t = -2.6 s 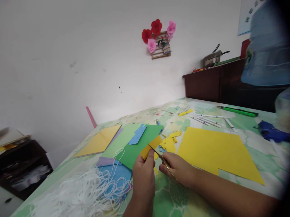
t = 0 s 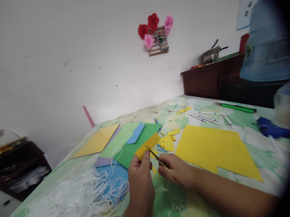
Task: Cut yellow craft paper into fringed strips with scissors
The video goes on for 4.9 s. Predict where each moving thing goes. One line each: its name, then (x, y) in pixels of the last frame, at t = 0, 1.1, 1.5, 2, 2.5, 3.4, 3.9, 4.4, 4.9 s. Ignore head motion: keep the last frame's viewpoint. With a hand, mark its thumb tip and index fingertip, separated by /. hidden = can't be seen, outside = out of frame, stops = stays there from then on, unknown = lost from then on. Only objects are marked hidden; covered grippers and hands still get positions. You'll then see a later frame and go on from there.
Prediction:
small yellow paper strip: (148, 146) (149, 147) (150, 147) (147, 146) (150, 146) (149, 146) (145, 148) (154, 145) (155, 143)
left hand: (147, 151)/(148, 162) (147, 151)/(148, 160) (147, 150)/(148, 156) (146, 150)/(146, 160) (149, 151)/(151, 153) (149, 150)/(149, 160) (142, 151)/(145, 161) (146, 150)/(149, 156) (149, 149)/(150, 154)

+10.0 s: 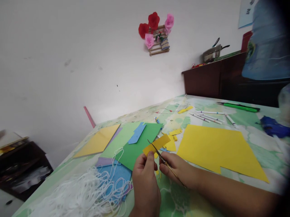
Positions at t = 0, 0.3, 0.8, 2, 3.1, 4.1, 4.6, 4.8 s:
right hand: (158, 167)/(161, 168) (159, 167)/(161, 168) (159, 169)/(164, 169) (159, 169)/(163, 169) (157, 169)/(160, 170) (158, 173)/(163, 171) stops

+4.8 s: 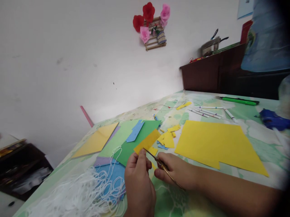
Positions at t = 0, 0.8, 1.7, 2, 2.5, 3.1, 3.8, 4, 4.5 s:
small yellow paper strip: (147, 142) (153, 143) (155, 141) (151, 140) (155, 141) (154, 140) (154, 138) stops
gold metal scissors: (161, 164) (161, 161) (161, 157) (160, 159) (160, 159) (160, 159) (160, 160) (160, 158) (160, 157)
left hand: (145, 150)/(145, 160) (152, 151)/(153, 161) (150, 149)/(152, 161) (148, 150)/(149, 160) (151, 150)/(152, 158) (149, 149)/(151, 158) (150, 148)/(150, 156) stops
right hand: (153, 172)/(159, 168) (153, 170)/(161, 168) (154, 165)/(161, 165) (154, 167)/(160, 165) (153, 168)/(161, 166) (154, 167)/(161, 165) (152, 168)/(160, 165) (153, 167)/(160, 165) (155, 168)/(162, 165)

